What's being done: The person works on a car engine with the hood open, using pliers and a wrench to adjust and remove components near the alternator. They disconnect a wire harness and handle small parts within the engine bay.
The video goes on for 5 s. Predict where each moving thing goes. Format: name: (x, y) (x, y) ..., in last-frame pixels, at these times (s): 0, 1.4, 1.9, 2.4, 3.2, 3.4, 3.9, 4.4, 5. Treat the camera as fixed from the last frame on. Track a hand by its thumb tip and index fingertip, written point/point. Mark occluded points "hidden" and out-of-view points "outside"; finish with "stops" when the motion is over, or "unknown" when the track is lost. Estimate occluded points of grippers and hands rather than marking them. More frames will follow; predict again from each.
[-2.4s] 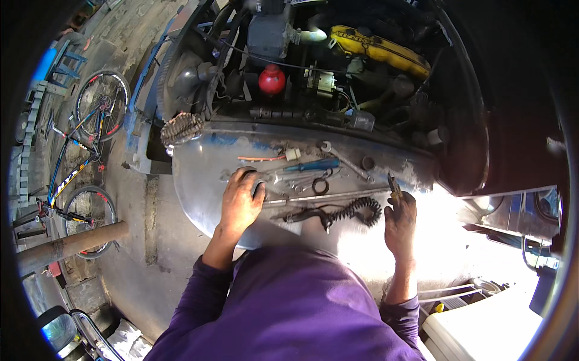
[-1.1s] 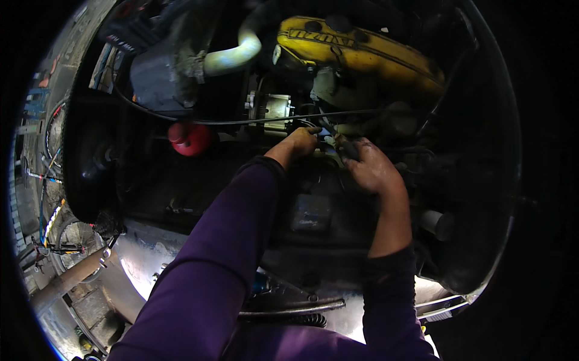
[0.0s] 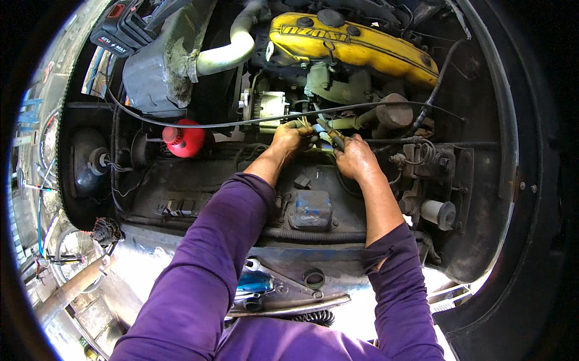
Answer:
left hand: (311, 126)/(312, 123) (316, 127)/(318, 129) (317, 130)/(317, 133) (324, 129)/(319, 135) (311, 128)/(312, 126) (313, 129)/(312, 124) (313, 128)/(313, 126) (315, 127)/(319, 126) (322, 132)/(316, 135)
right hand: (337, 153)/(343, 145) (328, 149)/(339, 147) (324, 151)/(336, 150) (323, 152)/(333, 151) (332, 153)/(341, 144) (331, 155)/(339, 145) (334, 156)/(340, 144) (327, 150)/(337, 146) (326, 151)/(336, 148)

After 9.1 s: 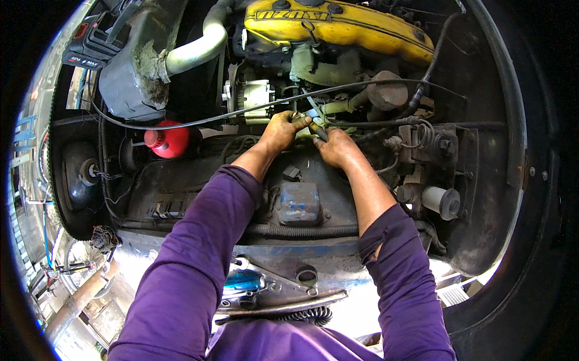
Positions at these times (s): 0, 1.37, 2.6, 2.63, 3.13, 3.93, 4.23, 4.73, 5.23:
pliers with yellow and black handles: (318, 130) (357, 232) hidden hidden (359, 285) stops
white plug connector with orange wires: hidden (197, 272) (218, 318) (230, 334) (301, 119) (279, 116) stops
engine wire harness with loose ends: (299, 117) (286, 146) (286, 146) (286, 146) (286, 146) hidden hidden hidden hidden
left hand: (311, 119)/(307, 124) (156, 215)/(148, 201) (155, 204)/(142, 191) (155, 205)/(141, 191) (151, 206)/(140, 195) (145, 212)/(139, 203) stops
right hand: (313, 141)/(326, 137) (358, 248)/(371, 227) (240, 319)/(227, 298) (257, 329)/(244, 307) (293, 122)/(301, 118) (279, 125)/(279, 112) (279, 124)/(282, 112) (277, 118)/(280, 117) (278, 112)/(280, 117)

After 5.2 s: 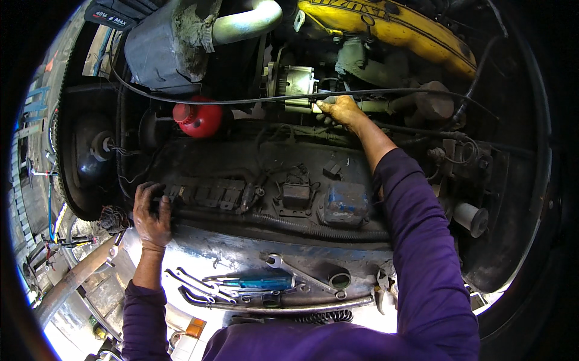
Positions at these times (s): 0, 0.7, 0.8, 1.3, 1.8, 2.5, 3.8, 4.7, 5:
right hand: (316, 103)/(317, 108) (314, 102)/(318, 108) (315, 102)/(319, 109) (314, 102)/(314, 106) (315, 104)/(317, 107) (314, 108)/(315, 109) (313, 109)/(318, 104) (316, 108)/(326, 119) (321, 116)/(324, 116)

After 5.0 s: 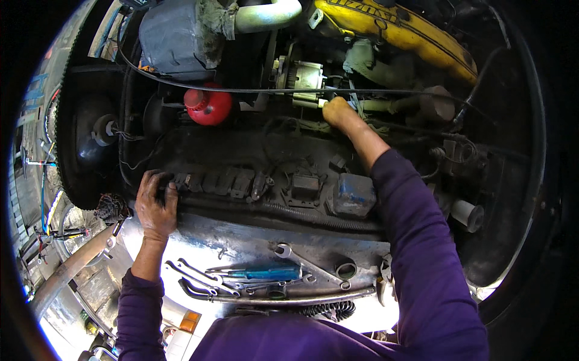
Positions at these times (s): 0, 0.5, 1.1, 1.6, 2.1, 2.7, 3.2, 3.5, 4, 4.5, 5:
white plug connector with orange wires: (323, 104) (322, 104) (322, 105) (323, 104) (320, 105) (317, 101) (310, 109) (323, 108) (327, 110) (318, 112) (324, 112)
left hand: (172, 183)/(167, 176) (171, 186)/(167, 174) (171, 187)/(168, 174) (171, 186)/(169, 174) (170, 184)/(166, 175) (156, 187)/(155, 181) (152, 189)/(151, 183) (162, 190)/(160, 182) (165, 190)/(161, 182) stops
right hand: (325, 112)/(326, 113) (326, 110)/(326, 112) (323, 110)/(325, 113) (324, 107)/(327, 110) (321, 104)/(326, 109) (326, 109)/(324, 110) (319, 116)/(314, 115) (329, 111)/(327, 113) (333, 115)/(330, 112) (324, 118)/(316, 111) (327, 118)/(318, 111)

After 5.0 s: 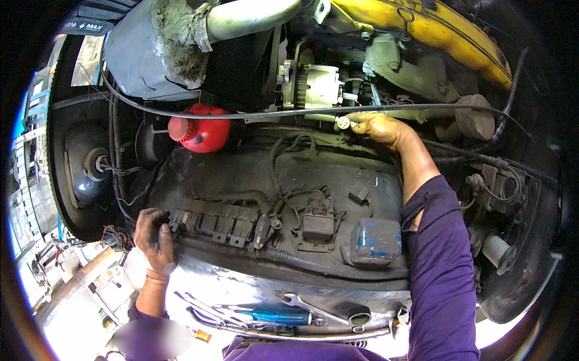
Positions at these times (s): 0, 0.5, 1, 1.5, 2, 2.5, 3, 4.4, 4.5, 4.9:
white plug connector with orange wires: (344, 123) (343, 123) (336, 119) (318, 114) (320, 113) (327, 117) (334, 121) (331, 116) stops
left hand: (166, 224)/(163, 214) (166, 224)/(163, 212) (159, 223)/(158, 214) (148, 223)/(151, 214) (149, 223)/(151, 214) (146, 221)/(148, 213) (157, 222)/(156, 212) stops
right hand: (347, 131)/(336, 121) (346, 129)/(337, 123) (345, 123)/(342, 121) (328, 121)/(327, 118) (320, 115)/(323, 114) (325, 117)/(327, 114) (331, 126)/(328, 110) (331, 123)/(332, 113) (331, 121)/(335, 115) (332, 123)/(336, 117)

